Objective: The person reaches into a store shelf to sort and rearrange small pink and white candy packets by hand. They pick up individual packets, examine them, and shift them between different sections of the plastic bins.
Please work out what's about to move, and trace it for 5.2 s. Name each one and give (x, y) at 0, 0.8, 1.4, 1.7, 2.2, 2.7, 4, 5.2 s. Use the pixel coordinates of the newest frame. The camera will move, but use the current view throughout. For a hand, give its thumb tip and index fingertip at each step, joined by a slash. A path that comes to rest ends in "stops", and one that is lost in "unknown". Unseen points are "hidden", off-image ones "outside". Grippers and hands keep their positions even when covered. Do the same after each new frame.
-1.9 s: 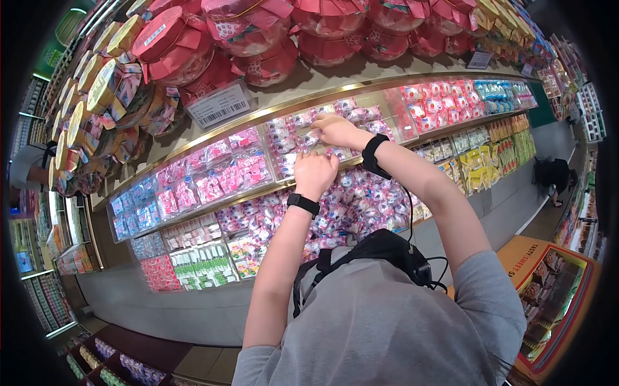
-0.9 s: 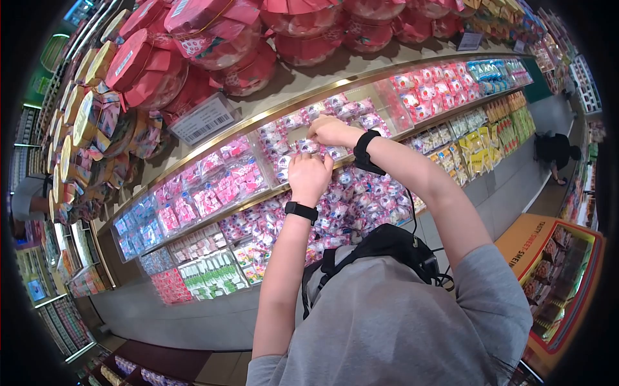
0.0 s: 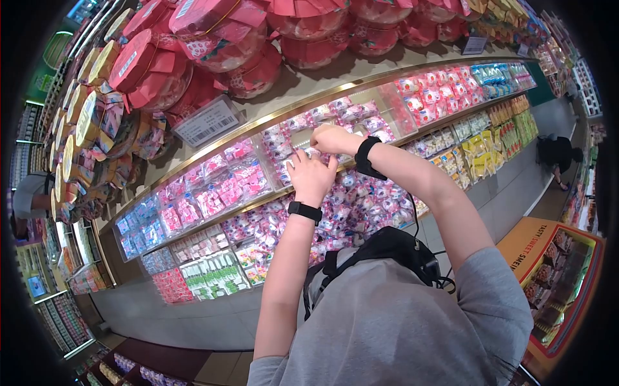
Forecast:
pink and white candy packet: (298, 123) (294, 126) (293, 129) (293, 129) (298, 133) (299, 138) (307, 139) (301, 140)
right hand: (316, 148)/(316, 147) (305, 123)/(305, 121) (302, 130)/(304, 126) (299, 133)/(302, 127) (307, 136)/(303, 127) (307, 140)/(302, 133) (314, 135)/(313, 123) (349, 200)/(342, 190)

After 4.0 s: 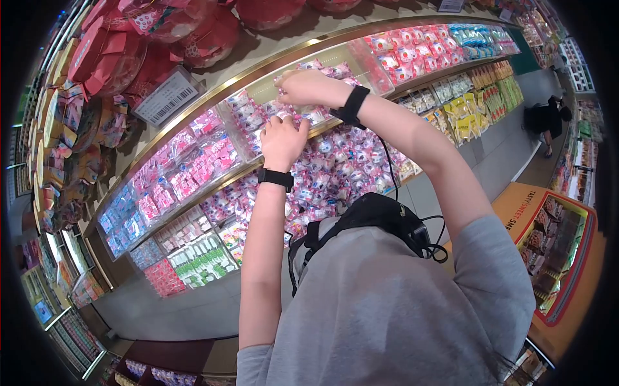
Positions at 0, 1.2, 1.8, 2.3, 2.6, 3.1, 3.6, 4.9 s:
pink and white candy packet: hidden (318, 147) (277, 87) (265, 93) stops
right hand: (283, 100)/(281, 88) (327, 165)/(318, 156) (280, 94)/(280, 84) (269, 91)/(268, 84) (266, 95)/(265, 89) (266, 90)/(262, 84) (275, 108)/(276, 101) (377, 160)/(378, 155)

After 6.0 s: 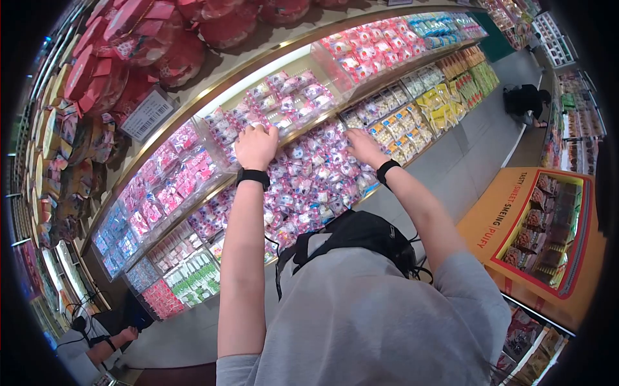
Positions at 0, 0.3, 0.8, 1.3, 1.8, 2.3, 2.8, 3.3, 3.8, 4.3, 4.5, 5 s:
pink and white candy packet: hidden hidden (330, 135) (314, 90) (256, 92) (252, 104) hidden hidden hidden hidden hidden hidden
left hand: (271, 128)/(260, 132) (271, 130)/(258, 133) (272, 128)/(259, 132) (256, 124)/(248, 124) (257, 119)/(246, 114) (264, 120)/(246, 112) (262, 120)/(244, 113) (263, 121)/(242, 112) (265, 123)/(242, 112) (264, 123)/(241, 112) (252, 122)/(240, 113) (257, 132)/(252, 130)
right hand: (348, 149)/(346, 132) (323, 143)/(325, 121) (329, 139)/(329, 130) (314, 85)/(313, 86) (247, 83)/(250, 85) (245, 93)/(245, 91) (247, 100)/(250, 100) (244, 103)/(246, 101) (242, 93)/(243, 93) (238, 96)/(243, 96) (246, 106)/(251, 100) (257, 115)/(259, 110)

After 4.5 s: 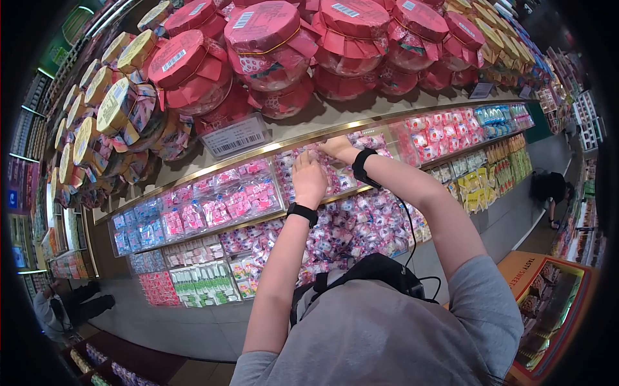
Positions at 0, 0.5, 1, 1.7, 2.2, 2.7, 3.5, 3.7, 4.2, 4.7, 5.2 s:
left hand: (322, 170)/(311, 157) (328, 184)/(322, 179) (316, 188)/(311, 189) (314, 195)/(310, 197) (316, 187)/(314, 194) (316, 186)/(312, 190) (333, 184)/(328, 189) (332, 185)/(329, 188) (312, 205)/(310, 197) (325, 194)/(309, 199) (326, 197)/(310, 197)
right hand: (317, 150)/(322, 145) (325, 163)/(327, 157) (324, 159)/(328, 161) (335, 173)/(337, 173) (328, 174)/(331, 172) (327, 158)/(328, 154) (321, 157)/(321, 151) (321, 159)/(319, 155) (329, 182)/(324, 178) (326, 184)/(325, 180) (302, 177)/(301, 175)

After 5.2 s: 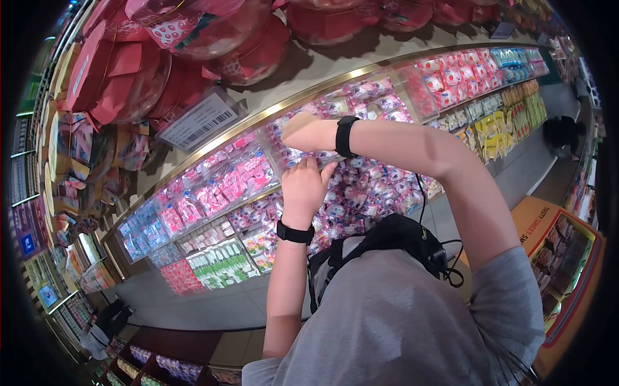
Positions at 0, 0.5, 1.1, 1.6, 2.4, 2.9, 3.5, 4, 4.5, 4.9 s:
left hand: (331, 164)/(312, 165) (330, 165)/(312, 170) (329, 164)/(311, 170) (329, 163)/(312, 172) (334, 194)/(318, 169) (327, 200)/(314, 175) (338, 195)/(315, 170) (328, 201)/(311, 168) stops
right hand: (299, 141)/(298, 139) (298, 142)/(298, 139) (295, 144)/(293, 142) (295, 144)/(290, 144) (332, 134)/(317, 123) (345, 133)/(334, 122) (437, 210)/(440, 190) (334, 131)/(329, 125) (308, 113)/(310, 113) (312, 123)/(317, 125)

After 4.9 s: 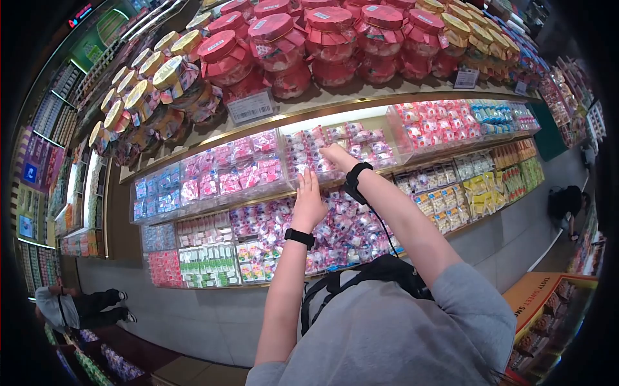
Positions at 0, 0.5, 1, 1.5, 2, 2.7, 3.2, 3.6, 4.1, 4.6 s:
left hand: (317, 201)/(311, 172) (316, 200)/(310, 173) (314, 200)/(310, 173) (314, 201)/(310, 172) (314, 199)/(311, 173) (314, 199)/(311, 173) (316, 195)/(312, 173) (350, 176)/(342, 156) (355, 172)/(348, 164) (359, 171)/(350, 161)
right hand: (319, 151)/(323, 157) (324, 148)/(326, 153) (330, 141)/(330, 142) (325, 138)/(328, 137) (328, 139)/(331, 141) (347, 160)/(340, 157) (350, 160)/(344, 157) (352, 162)/(345, 163) (353, 147)/(347, 148) (344, 146)/(339, 139)

